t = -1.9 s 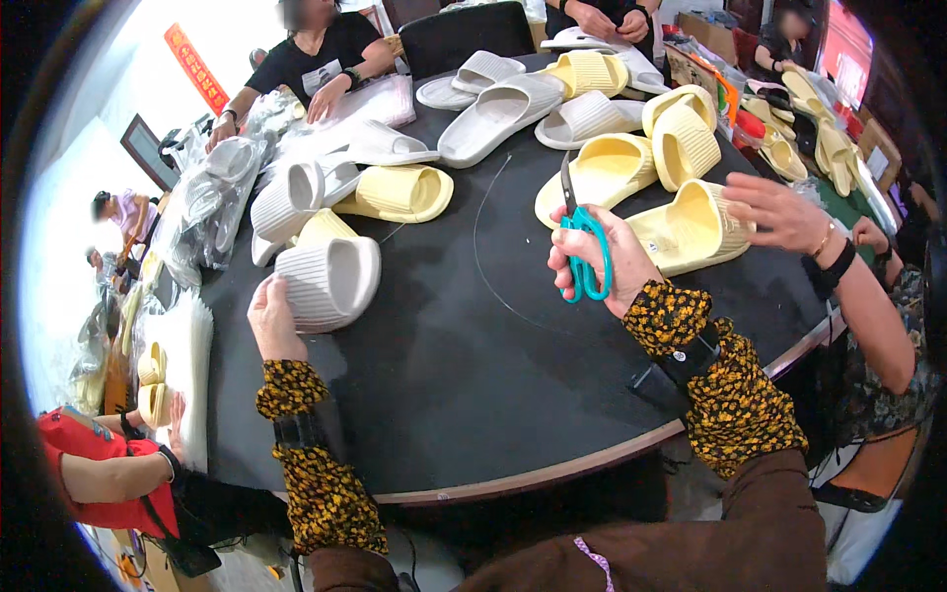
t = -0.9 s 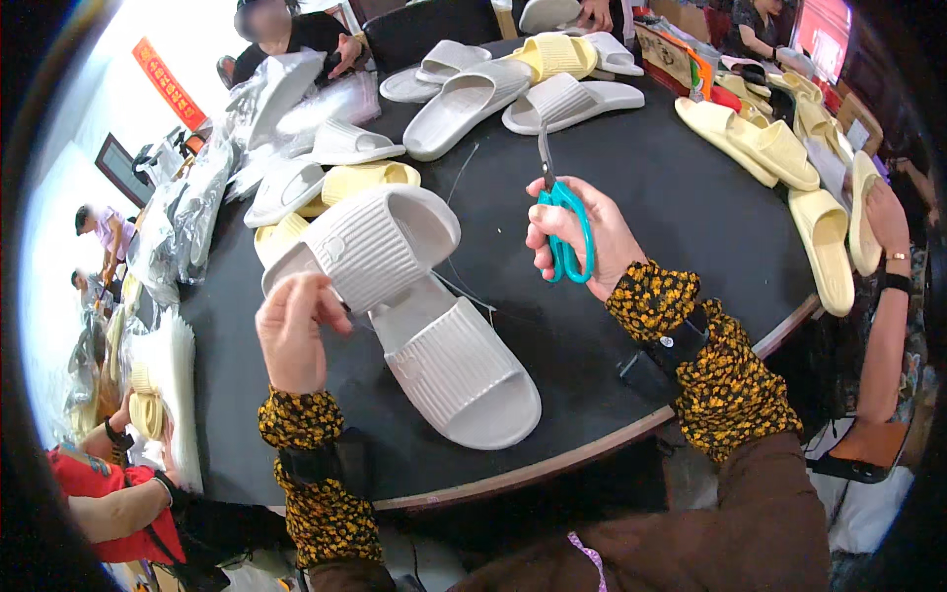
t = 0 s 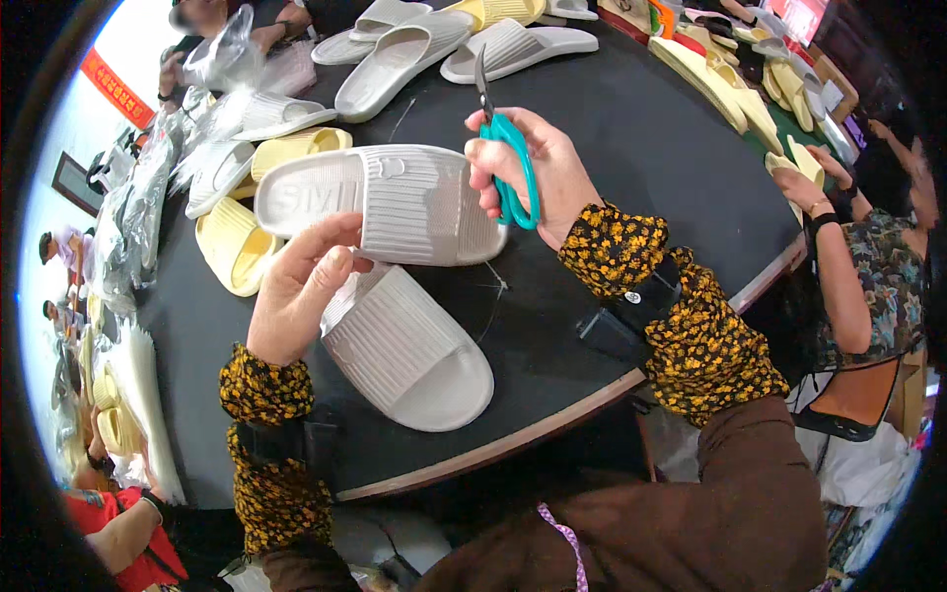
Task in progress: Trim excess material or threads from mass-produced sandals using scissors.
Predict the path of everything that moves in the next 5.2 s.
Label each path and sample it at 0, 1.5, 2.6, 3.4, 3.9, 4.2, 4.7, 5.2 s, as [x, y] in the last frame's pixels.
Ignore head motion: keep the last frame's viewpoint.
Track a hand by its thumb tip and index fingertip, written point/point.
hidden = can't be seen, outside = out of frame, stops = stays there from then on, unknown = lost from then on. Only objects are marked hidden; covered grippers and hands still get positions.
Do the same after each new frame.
teal-handled scissors: [502, 151] [453, 224] [449, 245] [455, 233] [457, 227] [451, 217] [453, 214] [458, 207]
gray sandal with size sticker: [402, 343] [299, 248] [326, 250] [346, 251] [353, 255] [364, 259] [367, 270] [372, 269]
gray ribbed sandal: [382, 204] [214, 247] [240, 227] [257, 219] [267, 214] [279, 210] [300, 192] [304, 189]
left hand: [344, 252]/[360, 216] [255, 269]/[221, 237] [291, 279]/[241, 235] [320, 282]/[265, 230] [328, 284]/[275, 228] [338, 290]/[284, 228] [352, 298]/[301, 226] [351, 300]/[301, 225]
right hand: [466, 151]/[464, 136] [447, 255]/[431, 200] [446, 267]/[429, 222] [452, 249]/[433, 205] [451, 247]/[435, 197] [449, 241]/[435, 183] [453, 233]/[442, 180] [450, 228]/[440, 172]

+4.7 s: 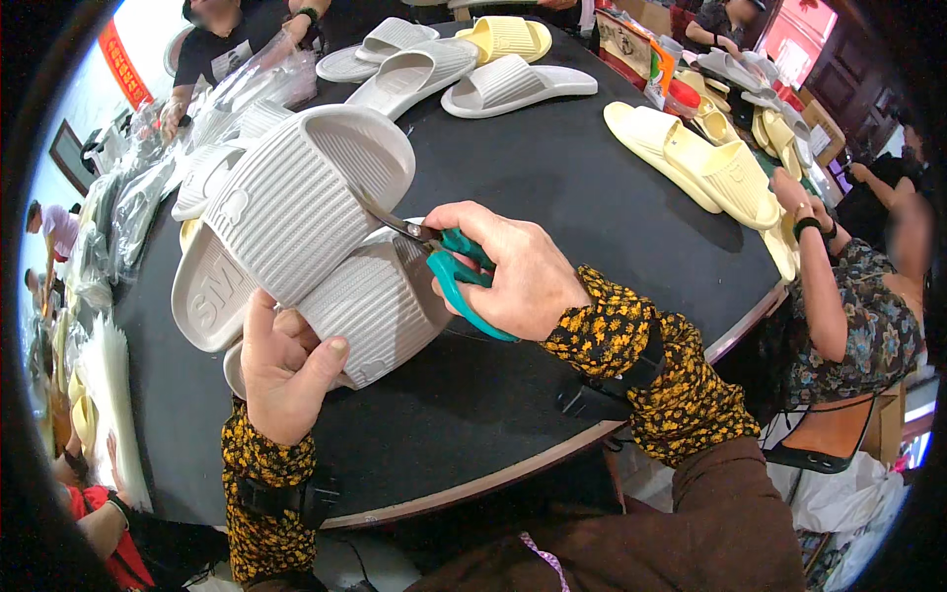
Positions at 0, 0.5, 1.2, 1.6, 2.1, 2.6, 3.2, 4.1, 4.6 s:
teal-handled scissors: [444, 260] [451, 255] [447, 258] [443, 258] [436, 232] [441, 218] [490, 178] [477, 178] [438, 220]
gray sandal with size sticker: [355, 314] [360, 314] [360, 318] [363, 317] [362, 315] [363, 320] [345, 288] [433, 298] [486, 290]
gray ribbed sandal: [289, 219] [293, 216] [291, 219] [296, 215] [296, 214] [295, 214] [250, 205] [351, 258] [355, 273]
left hand: [336, 339]/[287, 256] [336, 341]/[287, 255] [334, 343]/[286, 258] [337, 344]/[293, 257] [342, 341]/[307, 260] [344, 349]/[310, 263] [278, 316]/[245, 231] [299, 244]/[275, 210] [307, 279]/[299, 255]
right hand: [442, 280]/[436, 225] [440, 275]/[435, 217] [443, 283]/[431, 218] [441, 281]/[429, 216] [431, 251]/[419, 190] [430, 232]/[428, 178] [458, 195]/[475, 138] [456, 192]/[471, 135] [448, 229]/[436, 183]

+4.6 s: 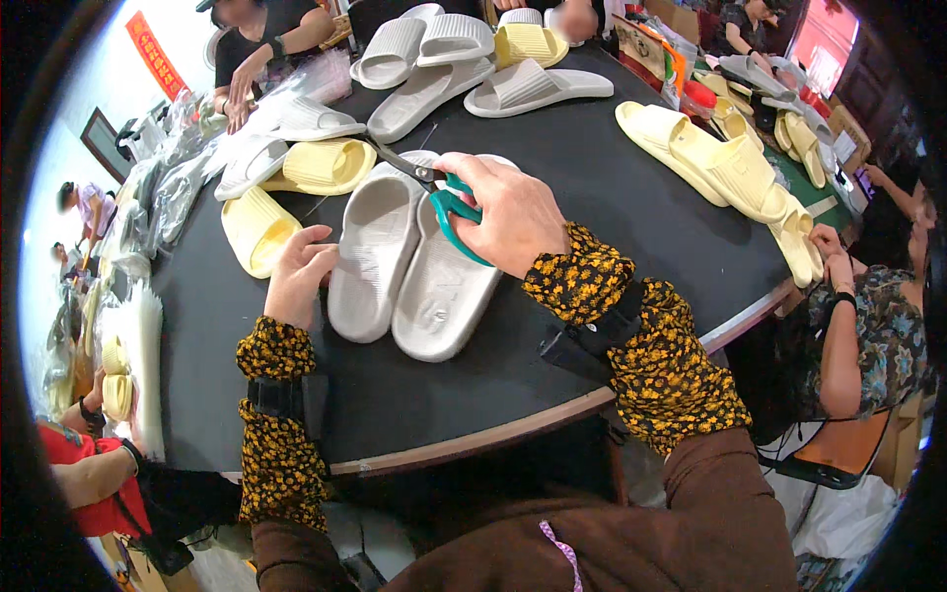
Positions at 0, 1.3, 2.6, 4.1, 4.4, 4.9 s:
gray ribbed sandal: [376, 249] [357, 277] [356, 281] [366, 280] stops
left hand: [332, 250]/[328, 231] [304, 255]/[324, 218] [299, 249]/[319, 214] [311, 255]/[329, 217] stops
right hand: [451, 205]/[440, 166] [464, 222]/[438, 177] [469, 215]/[431, 171] [460, 216]/[440, 176] stops

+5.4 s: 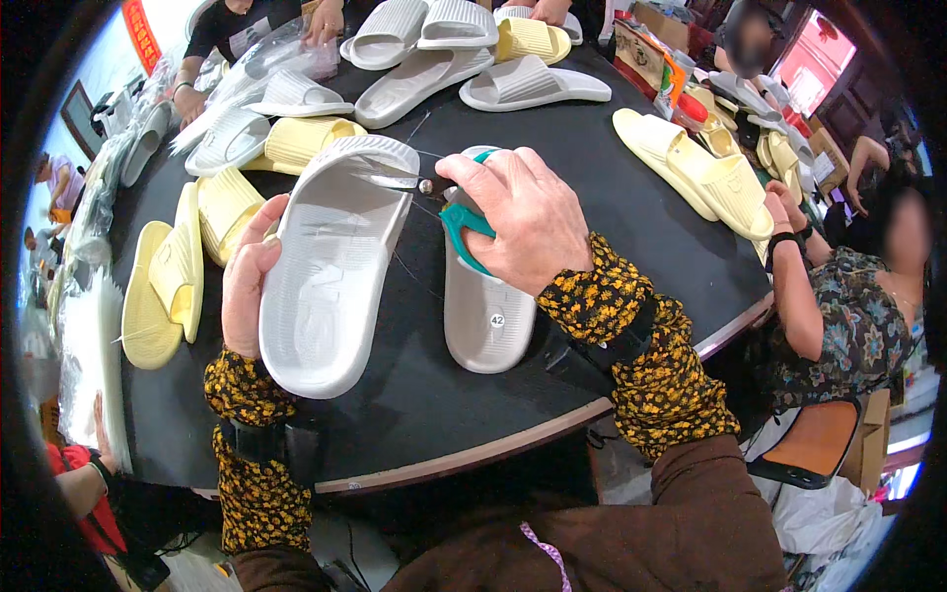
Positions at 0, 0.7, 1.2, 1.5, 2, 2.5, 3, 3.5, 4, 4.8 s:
teal-handled scissors: [451, 203] [455, 203] [454, 201] [455, 203] [472, 177] [491, 148] [502, 141] [477, 171] [471, 176] [479, 182]
gray sandal with size sticker: [488, 266] [488, 266] [488, 266] [488, 266] [488, 266] [488, 266] [488, 266] [396, 194] [388, 208] [415, 238]
gray ribbed sandal: [334, 266] [337, 265] [331, 251] [331, 253] [355, 264] [364, 262] [325, 259] stops
left hand: [275, 248]/[296, 200] [274, 245]/[293, 203] [265, 244]/[275, 202] [266, 245]/[275, 201] [308, 260]/[310, 222] [395, 246]/[386, 199] [397, 192]/[392, 166] [297, 158]/[290, 135] [313, 172]/[306, 149] [333, 190]/[326, 175]
right hand: [465, 213]/[450, 166] [465, 214]/[453, 174] [464, 218]/[458, 171] [462, 220]/[453, 176] [469, 192]/[470, 146] [489, 164]/[503, 118] [498, 160]/[514, 111] [485, 188]/[488, 139] [482, 187]/[483, 143] [491, 196]/[488, 150]

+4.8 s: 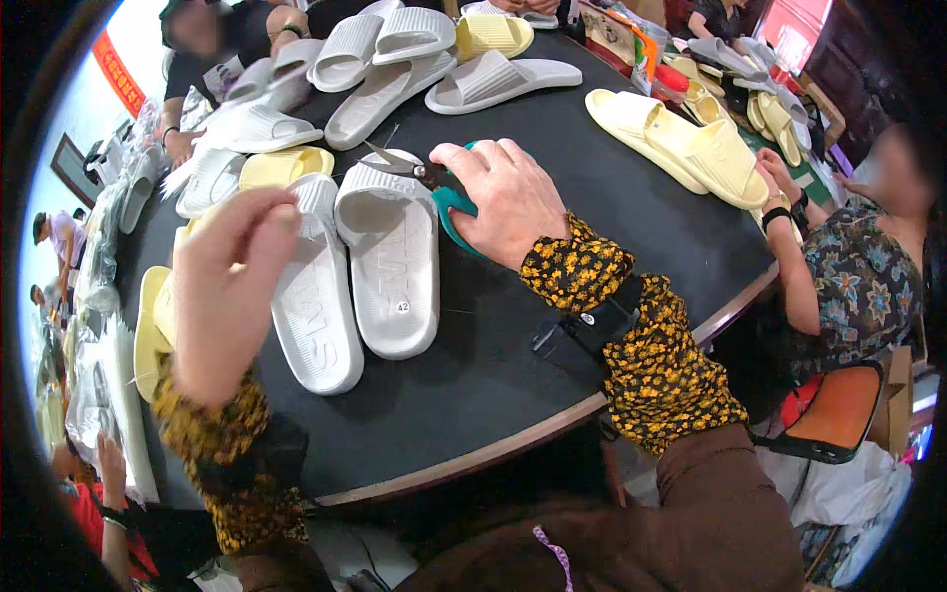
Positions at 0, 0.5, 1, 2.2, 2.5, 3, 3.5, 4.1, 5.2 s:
teal-handled scissors: [442, 189] [445, 187] [440, 192] [436, 193] [436, 193] [448, 184] [438, 204] [443, 196] [434, 168]
left hand: [292, 224]/[288, 210] [240, 501]/[249, 459] [309, 406]/[305, 412] [247, 387]/[248, 403] [219, 346]/[225, 364] [249, 178]/[265, 228] [346, 288]/[337, 257] [348, 297]/[345, 274] [356, 282]/[354, 267]
right hand: [457, 201]/[445, 156] [447, 207]/[443, 160] [451, 213]/[442, 164] [442, 206]/[437, 163] [443, 209]/[437, 165] [455, 200]/[443, 156] [453, 218]/[427, 179] [462, 212]/[431, 174] [458, 183]/[433, 155]

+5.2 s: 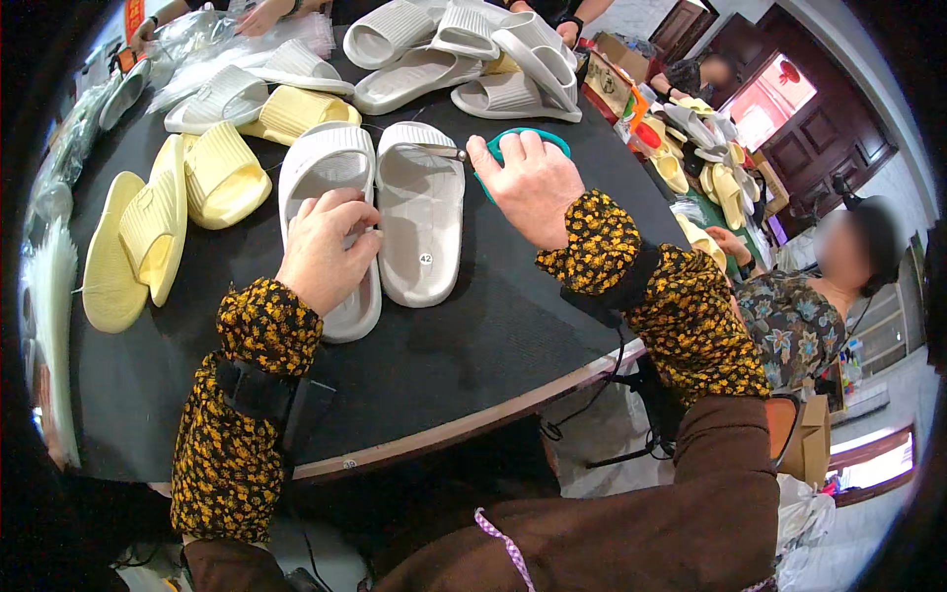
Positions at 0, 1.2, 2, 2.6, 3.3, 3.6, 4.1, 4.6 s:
teal-handled scissors: [478, 152] [478, 151] [477, 150] [469, 159] [480, 168] [484, 161] [494, 168] [480, 180]
left hand: [370, 238]/[369, 223] [366, 237]/[366, 219] [368, 237]/[366, 222] [370, 240]/[368, 223] [361, 237]/[361, 221] [373, 235]/[373, 217] [302, 185]/[303, 181] [297, 190]/[292, 185]
right hand: [495, 171]/[481, 141] [499, 172]/[481, 138] [496, 169]/[480, 137] [486, 168]/[469, 139] [494, 178]/[482, 149] [491, 176]/[487, 140] [479, 181]/[493, 147] [465, 197]/[483, 152]

